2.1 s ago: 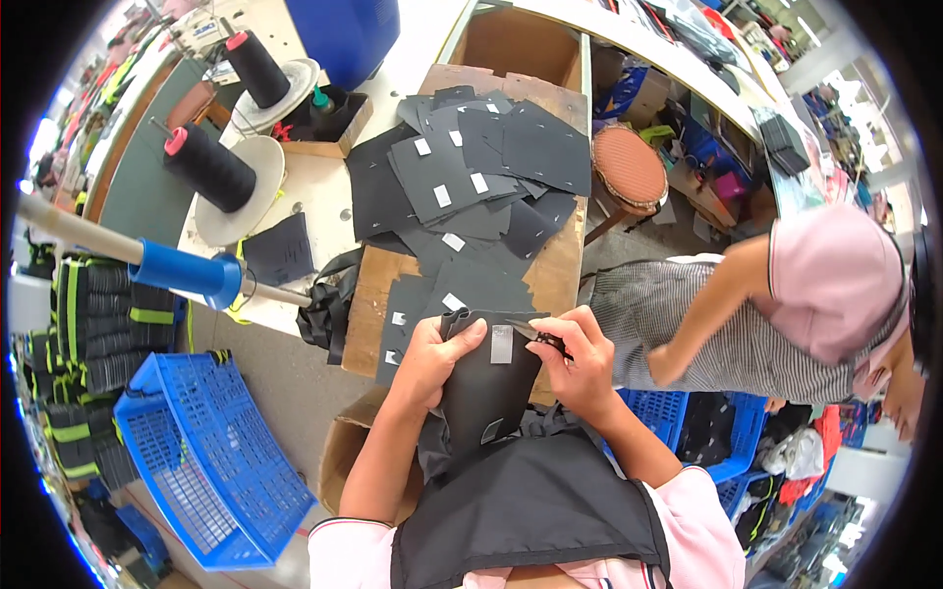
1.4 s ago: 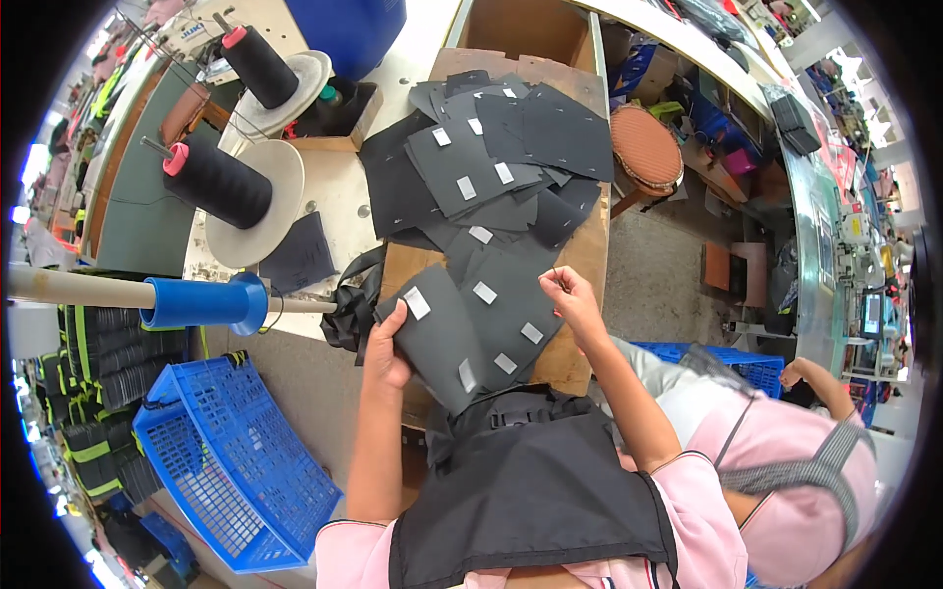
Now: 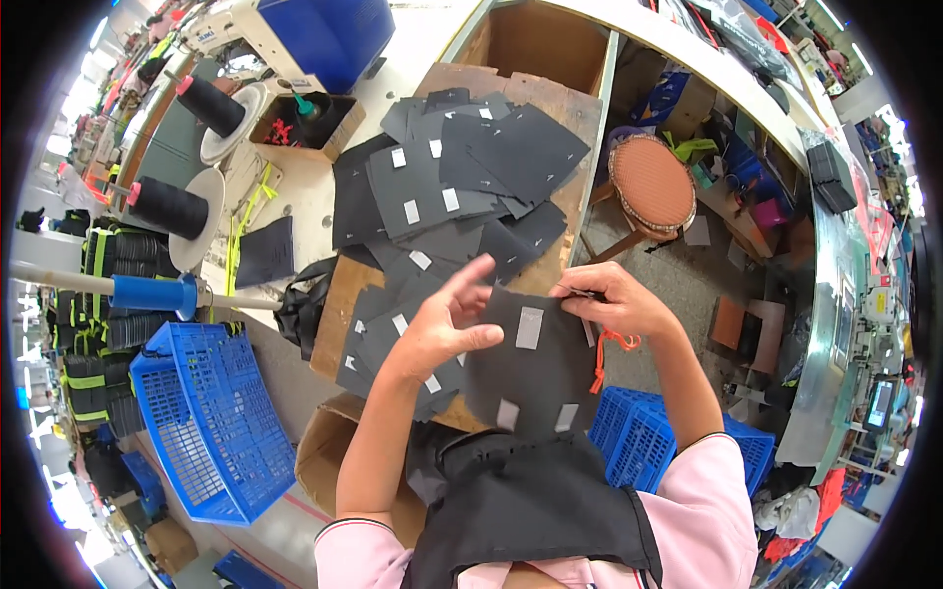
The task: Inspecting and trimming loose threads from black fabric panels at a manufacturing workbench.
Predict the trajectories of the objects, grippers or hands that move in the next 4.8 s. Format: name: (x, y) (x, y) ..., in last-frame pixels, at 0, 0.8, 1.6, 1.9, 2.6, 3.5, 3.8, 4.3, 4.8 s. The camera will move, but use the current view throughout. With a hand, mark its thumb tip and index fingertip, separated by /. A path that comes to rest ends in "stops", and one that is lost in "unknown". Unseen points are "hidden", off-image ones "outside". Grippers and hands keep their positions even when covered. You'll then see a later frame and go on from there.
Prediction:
black fabric panel with grey patches: (533, 365) (484, 414) (492, 417) (517, 397) (518, 400) (519, 410) (509, 402) (519, 319) (543, 356)
thread snips with orange cord: (584, 294) (523, 367) (531, 366) (561, 350) (617, 351) (534, 371) (536, 347) (587, 372) (631, 342)
left hand: (503, 335)/(487, 264) (491, 368)/(493, 357) (497, 374)/(501, 361) (485, 367)/(485, 361) (489, 368)/(475, 367) (494, 365)/(483, 345) (474, 359)/(463, 332) (461, 298)/(469, 289) (479, 385)/(482, 351)
right hand: (569, 303)/(555, 295) (530, 377)/(529, 355) (539, 373)/(537, 359) (550, 371)/(540, 355) (580, 355)/(578, 342) (549, 380)/(548, 363) (540, 361)/(546, 341) (573, 369)/(557, 361) (620, 335)/(609, 325)

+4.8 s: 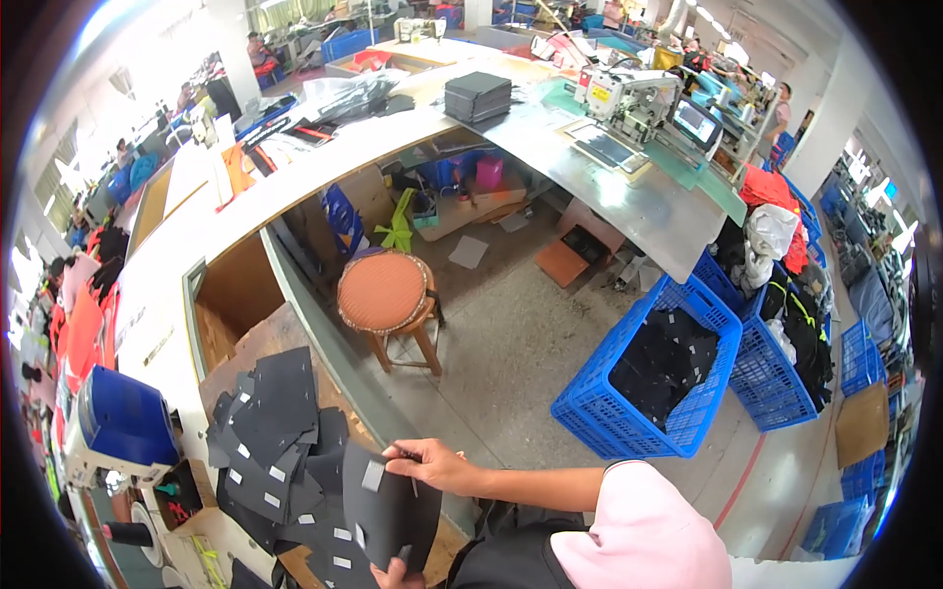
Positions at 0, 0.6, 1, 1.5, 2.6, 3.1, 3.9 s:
black fabric panel with grey patches: (389, 511) (418, 555) (399, 573) (400, 569) (407, 575) stops
thread snips with orange cord: (407, 454) (393, 512) (383, 557) (375, 552) (377, 535) (399, 555) (397, 557)
left hand: (391, 557)/(379, 536) (367, 543)/(365, 529) (338, 559)/(353, 556) (342, 556)/(356, 552) (334, 562)/(351, 554) (350, 566)/(355, 552) (356, 571)/(351, 552)
right hand: (389, 464)/(385, 461) (374, 539)/(366, 528) (388, 561)/(368, 549) (385, 555)/(368, 550) (370, 553)/(377, 545) (404, 561)/(387, 549) (399, 560)/(382, 553)

